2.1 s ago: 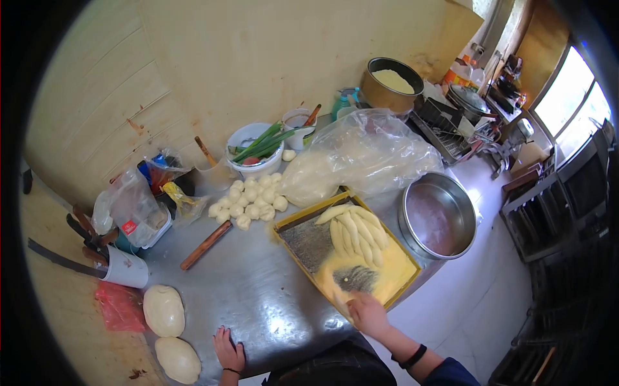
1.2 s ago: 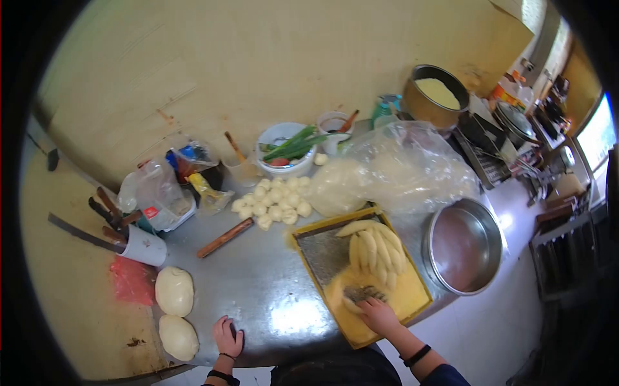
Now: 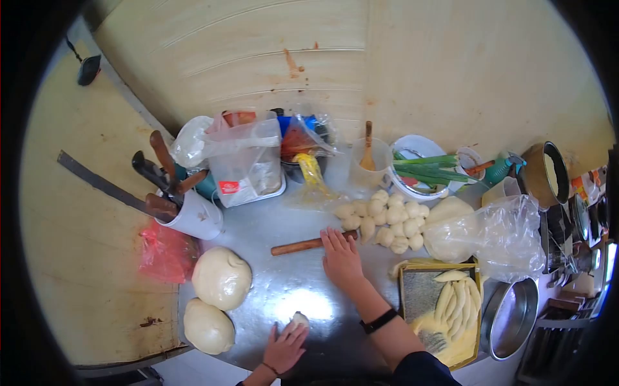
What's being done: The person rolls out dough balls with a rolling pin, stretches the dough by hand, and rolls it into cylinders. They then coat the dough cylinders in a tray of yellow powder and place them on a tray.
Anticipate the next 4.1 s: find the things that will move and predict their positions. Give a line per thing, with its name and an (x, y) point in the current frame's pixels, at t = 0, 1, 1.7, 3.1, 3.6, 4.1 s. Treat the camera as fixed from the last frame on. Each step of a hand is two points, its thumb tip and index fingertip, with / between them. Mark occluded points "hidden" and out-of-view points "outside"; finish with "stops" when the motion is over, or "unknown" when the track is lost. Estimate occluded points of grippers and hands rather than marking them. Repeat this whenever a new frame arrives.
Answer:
wooden rolling pin: (314, 243) (342, 330) (312, 333) (308, 296) (307, 314) (311, 327)
small piece of dough: (299, 320) (308, 327) (306, 327) (309, 313) stops
left hand: (307, 351)/(308, 331) (310, 346)/(317, 331) (290, 332)/(283, 309) (295, 285)/(292, 269) (294, 298)/(292, 279) (294, 345)/(287, 320)
right hand: (325, 253)/(324, 236) (353, 352)/(360, 342) (312, 339)/(319, 321) (324, 284)/(333, 276) (321, 306)/(330, 289) (323, 336)/(333, 319)

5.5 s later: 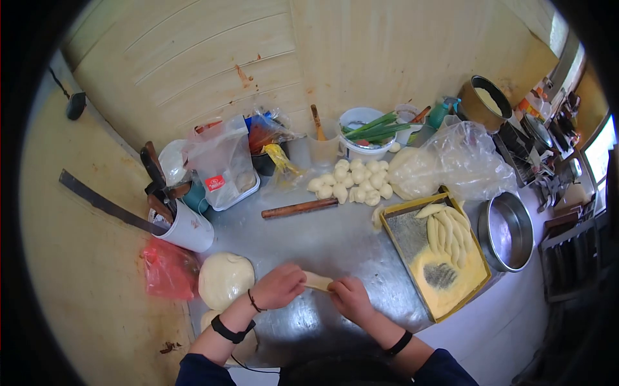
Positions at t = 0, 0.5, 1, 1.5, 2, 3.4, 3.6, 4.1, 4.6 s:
wooden rolling pin: (300, 207) (300, 207) (300, 207) (297, 208) (313, 286) (308, 230) (304, 207) stops
small piece of dough: (317, 282) (328, 298) (330, 300) (335, 309) (335, 309) (335, 309) (337, 312) (334, 311) (333, 310)
left hand: (305, 287)/(302, 281) (318, 350)/(315, 331) (330, 341)/(330, 325) (305, 335)/(308, 322) (286, 315)/(274, 299) (305, 244)/(305, 235) (317, 259)/(317, 246) (320, 261)/(318, 242) (324, 305)/(324, 287)
right hand: (331, 293)/(330, 288) (353, 339)/(349, 326) (342, 343)/(337, 329) (306, 218)/(302, 200) (339, 288)/(333, 277) (326, 232)/(325, 215) (328, 258)/(325, 242) (322, 259)/(327, 239) (327, 311)/(330, 286)

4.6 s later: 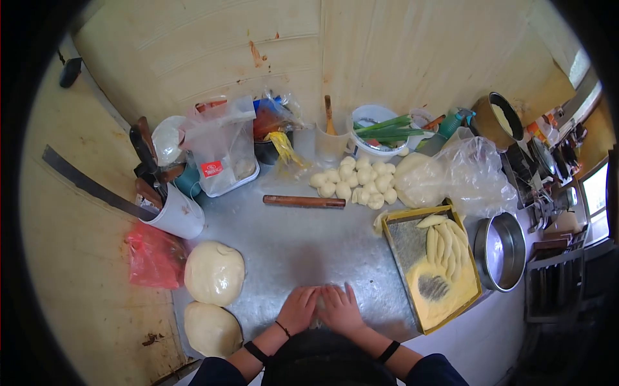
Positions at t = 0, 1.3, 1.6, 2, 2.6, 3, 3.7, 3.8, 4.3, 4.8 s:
small piece of dough: (318, 307) (322, 304) (317, 329) (320, 316) (317, 301) hidden hidden hidden (290, 316) (401, 295)
left hand: (315, 308)/(317, 290) (316, 324)/(319, 307) (313, 358)/(319, 343) (305, 338)/(304, 325) (322, 303)/(318, 279) (321, 285)/(315, 263) (323, 309)/(319, 288) (321, 283)/(316, 261) (299, 327)/(298, 308) (295, 329)/(294, 314)
right hand: (318, 314)/(324, 289) (322, 325)/(326, 304) (331, 357)/(324, 339) (333, 331)/(336, 315) (312, 306)/(322, 278) (313, 287)/(327, 260) (313, 315)/(324, 289) (308, 284)/(322, 258) (329, 333)/(323, 321) (438, 307)/(439, 299)

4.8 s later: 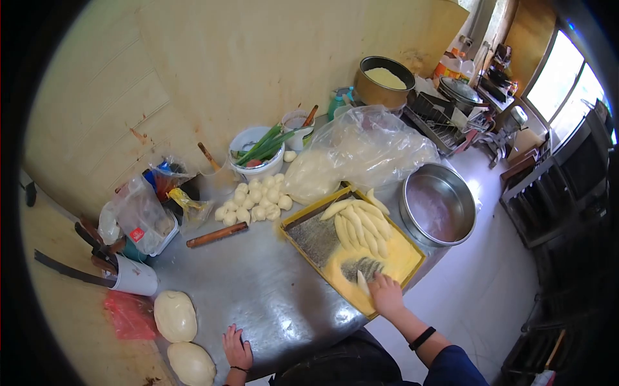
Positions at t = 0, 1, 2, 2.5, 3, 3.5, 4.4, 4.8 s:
wooden rolling pin: (217, 234) (217, 234) (217, 234) (217, 234) (217, 234) (218, 241) (285, 281) (292, 283)
small piece of dough: (364, 284) (353, 271) (356, 217) hidden hidden hidden hidden hidden
small piece of dough: (221, 212) (221, 212) (221, 212) (224, 213) (189, 237) (250, 305) (255, 309) (258, 311)
left hand: (246, 344)/(241, 331) (256, 341)/(242, 330) (253, 335)/(242, 327) (226, 213)/(217, 204) (192, 240)/(186, 233) (269, 327)/(247, 303) (286, 319)/(272, 299) (224, 298)/(205, 287)
right hand: (371, 288)/(370, 280) (360, 281)/(360, 263) (366, 227)/(364, 215) (271, 258)/(268, 252) (276, 230)/(274, 224) (229, 244)/(225, 234) (305, 301)/(304, 288) (311, 302)/(309, 290)

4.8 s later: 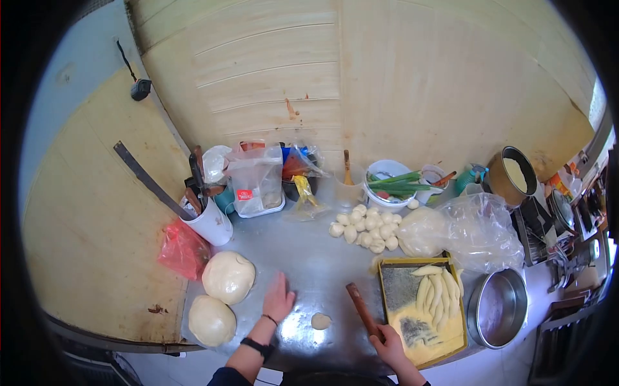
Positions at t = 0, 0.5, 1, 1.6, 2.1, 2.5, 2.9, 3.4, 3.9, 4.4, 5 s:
wooden rolling pin: (366, 315) (372, 303) (326, 316) (319, 306) (324, 294) (318, 312) (316, 335) (315, 278) (319, 273) stops
left hand: (293, 293)/(281, 274) (323, 335)/(325, 314) (318, 350)/(316, 330) (312, 280)/(308, 262) (312, 278)/(310, 273) (306, 302)/(303, 282) (299, 351)/(302, 327) (312, 299)/(318, 293) (327, 310)/(333, 307) (307, 314)/(307, 310) (291, 359)/(294, 343)
right hand: (371, 338)/(375, 328) (373, 329)/(378, 320) (346, 328)/(345, 316) (331, 278)/(339, 258) (339, 278)/(345, 271) (329, 299)/(342, 280) (333, 339)/(336, 331) (331, 264)/(341, 244) (339, 303)/(347, 289) (319, 324)/(324, 320) (321, 363)/(322, 350)

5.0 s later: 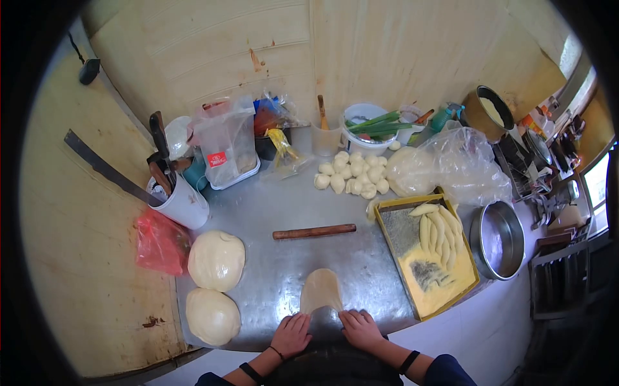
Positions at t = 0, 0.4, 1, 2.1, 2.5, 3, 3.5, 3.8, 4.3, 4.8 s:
wooden rolling pin: (314, 232) (314, 232) (314, 232) (325, 295) (325, 307) (320, 255) (319, 248) (314, 220) (314, 190) (314, 190)
small piece of dough: (321, 290) (320, 291) (320, 293) (323, 284) (320, 307) (317, 274) (315, 272) (315, 267) (315, 272) (320, 281)
left hand: (310, 335)/(309, 316) (321, 325)/(321, 310) (297, 331)/(299, 314) (314, 281)/(315, 271) (313, 334)/(322, 314) (316, 248)/(307, 220) (313, 244)/(303, 224) (302, 220)/(300, 209) (313, 264)/(316, 251) (318, 295)/(318, 270)
right hand: (343, 330)/(340, 315) (327, 326)/(325, 309) (355, 330)/(349, 312) (330, 281)/(334, 270) (336, 334)/(328, 316) (315, 246)/(320, 218) (317, 248)/(323, 225) (325, 214)/(327, 197) (319, 266)/(319, 249) (322, 296)/(324, 267)

